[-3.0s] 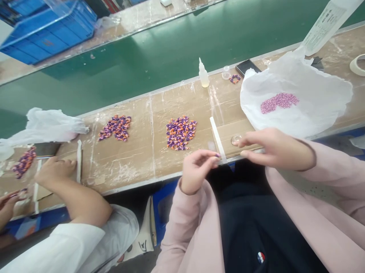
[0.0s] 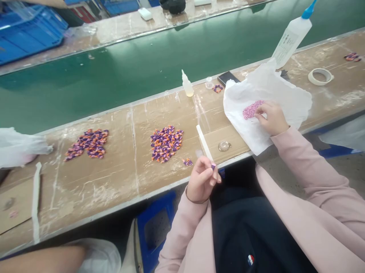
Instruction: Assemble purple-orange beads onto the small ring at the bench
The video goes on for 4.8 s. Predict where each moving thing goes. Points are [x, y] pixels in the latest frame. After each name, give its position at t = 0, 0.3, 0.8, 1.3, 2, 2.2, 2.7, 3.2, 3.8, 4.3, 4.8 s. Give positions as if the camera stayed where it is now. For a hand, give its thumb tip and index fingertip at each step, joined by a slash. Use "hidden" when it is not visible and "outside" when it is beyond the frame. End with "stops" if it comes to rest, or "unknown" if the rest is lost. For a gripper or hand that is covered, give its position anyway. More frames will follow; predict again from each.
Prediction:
purple-orange bead piece: [213, 167] [212, 169] [219, 170] [243, 153] [243, 163] [242, 162] [239, 156] [239, 161] [228, 159] [221, 158] [218, 162]
left hand: [213, 169]/[208, 169] [209, 168]/[209, 169] [214, 167]/[217, 170] [245, 151]/[245, 152] [244, 156]/[241, 165] [243, 152]/[241, 159] [240, 150]/[238, 154] [241, 152]/[236, 160] [239, 156]/[239, 165] [224, 160]/[220, 158] [223, 163]/[219, 162]
right hand: [255, 115]/[256, 117] [254, 117]/[255, 119] [252, 121]/[254, 122] [246, 150]/[250, 153] [247, 156]/[254, 156] [244, 155]/[249, 155] [245, 149]/[242, 157] [245, 157]/[240, 161] [244, 157]/[246, 162] [237, 144]/[239, 146] [230, 141]/[233, 143]

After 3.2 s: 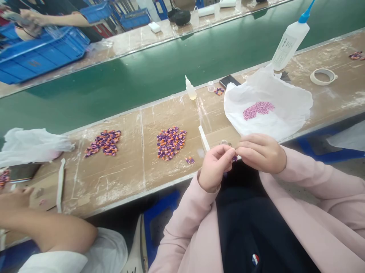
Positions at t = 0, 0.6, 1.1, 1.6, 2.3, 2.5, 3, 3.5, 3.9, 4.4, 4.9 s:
purple-orange bead piece: [235, 158] [226, 157] [220, 156] [217, 160] [217, 156] [218, 154] [221, 158] [223, 158] [222, 159] [222, 159] [221, 163]
left hand: [236, 149]/[233, 158] [234, 153]/[235, 161] [222, 158]/[219, 156] [222, 161]/[218, 160] [219, 158]/[217, 157] [218, 158]/[216, 155] [222, 163]/[218, 159] [224, 163]/[220, 160] [222, 163]/[219, 159] [222, 162]/[219, 160] [219, 164]/[222, 165]
right hand: [240, 154]/[236, 158] [240, 154]/[242, 159] [236, 143]/[237, 145] [230, 140]/[233, 142] [229, 142]/[233, 144] [224, 150]/[231, 150] [228, 156]/[230, 159] [228, 158]/[231, 161] [229, 158]/[232, 162] [228, 158]/[230, 163] [237, 149]/[227, 148]

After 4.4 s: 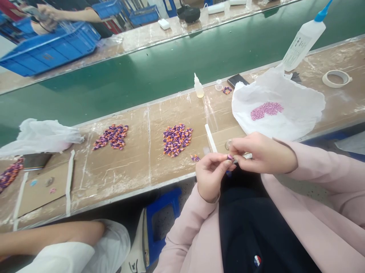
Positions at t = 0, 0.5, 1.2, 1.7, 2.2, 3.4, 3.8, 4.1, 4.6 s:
purple-orange bead piece: [230, 158] [230, 162] [192, 158] [191, 159] [191, 159] hidden hidden hidden hidden
purple-orange bead piece: hidden hidden hidden hidden [183, 143] [223, 166] [250, 150] [250, 153] [247, 157]
left hand: [230, 161]/[227, 159] [227, 163]/[232, 164] [189, 160]/[188, 157] [180, 150]/[182, 152] [183, 145]/[182, 143] [221, 162]/[221, 168] [250, 148]/[251, 150] [251, 151]/[251, 156] [248, 150]/[246, 158]
right hand: [237, 157]/[239, 162] [247, 149]/[238, 147] [271, 132]/[265, 134] [279, 127]/[274, 128] [278, 116]/[274, 117] [255, 121]/[259, 125] [253, 143]/[259, 148] [254, 146]/[258, 151] [254, 144]/[254, 149]

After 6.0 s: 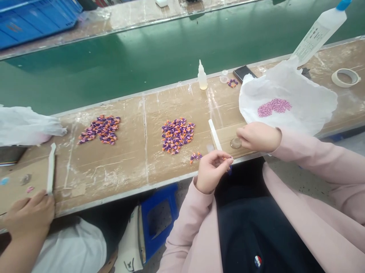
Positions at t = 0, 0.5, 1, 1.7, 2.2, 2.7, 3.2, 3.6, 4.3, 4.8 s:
purple-orange bead piece: [231, 159] [232, 155] [236, 160] [237, 161] [213, 167] [188, 160] [188, 160] hidden hidden hidden
purple-orange bead piece: hidden hidden hidden hidden hidden hidden [169, 153] [191, 159] [211, 163] [224, 163]
left hand: [234, 160]/[230, 159] [234, 159]/[230, 156] [237, 166]/[234, 161] [239, 167]/[235, 162] [214, 169]/[212, 168] [174, 154]/[174, 154] [170, 154]/[168, 153] [195, 158]/[188, 167] [211, 164]/[206, 163] [224, 163]/[222, 162]
right hand: [239, 139]/[243, 140] [240, 150]/[246, 152] [247, 159]/[248, 164] [246, 160]/[248, 168] [249, 164]/[246, 166] [266, 139]/[259, 141] [285, 115]/[282, 117] [258, 115]/[262, 116] [268, 111]/[271, 114] [274, 118]/[280, 114]

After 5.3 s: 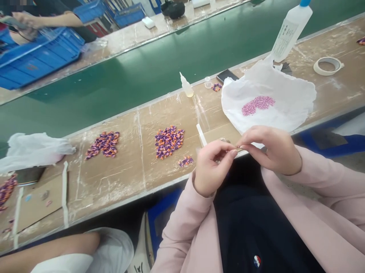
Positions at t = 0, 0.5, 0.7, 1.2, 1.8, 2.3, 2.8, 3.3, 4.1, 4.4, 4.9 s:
purple-orange bead piece: [236, 150] [233, 156] [232, 156] [234, 157] [215, 164] [215, 165] [206, 160] [210, 162] [208, 163] [174, 165] [175, 163]
left hand: [238, 149]/[237, 153] [236, 150]/[234, 155] [232, 153]/[232, 159] [235, 158]/[234, 164] [221, 166]/[217, 166] [221, 167]/[219, 165] [212, 165]/[209, 161] [215, 167]/[212, 163] [209, 166]/[208, 164] [175, 167]/[175, 166] [171, 151]/[173, 152]
right hand: [244, 146]/[241, 150] [238, 158]/[238, 166] [243, 147]/[238, 152] [240, 156]/[243, 162] [232, 139]/[234, 141] [228, 139]/[231, 140] [216, 159]/[223, 160] [219, 160]/[221, 165] [219, 158]/[219, 162] [233, 140]/[230, 141] [250, 125]/[246, 127]

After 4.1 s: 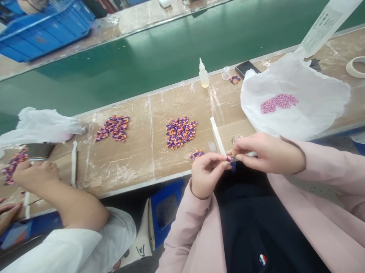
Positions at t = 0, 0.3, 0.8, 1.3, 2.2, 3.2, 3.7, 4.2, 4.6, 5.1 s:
purple-orange bead piece: [229, 159] [186, 157] stops
purple-orange bead piece: hidden hidden hidden [181, 138] [228, 163] [258, 145] [257, 151] [229, 151] [227, 152] [233, 156]
left hand: [226, 162]/[224, 159] [185, 159]/[185, 158] [182, 142]/[183, 143] [181, 139]/[180, 141] [226, 160]/[225, 163] [259, 143]/[259, 149] [258, 146]/[254, 152] [231, 153]/[229, 152] [231, 153]/[226, 153] [235, 161]/[229, 157]
right hand: [240, 155]/[239, 159] [256, 137]/[250, 138] [276, 124]/[268, 125] [281, 112]/[278, 114] [270, 114]/[269, 116] [268, 140]/[265, 147] [261, 144]/[263, 149] [246, 135]/[246, 138] [245, 136]/[246, 139] [237, 154]/[245, 156]

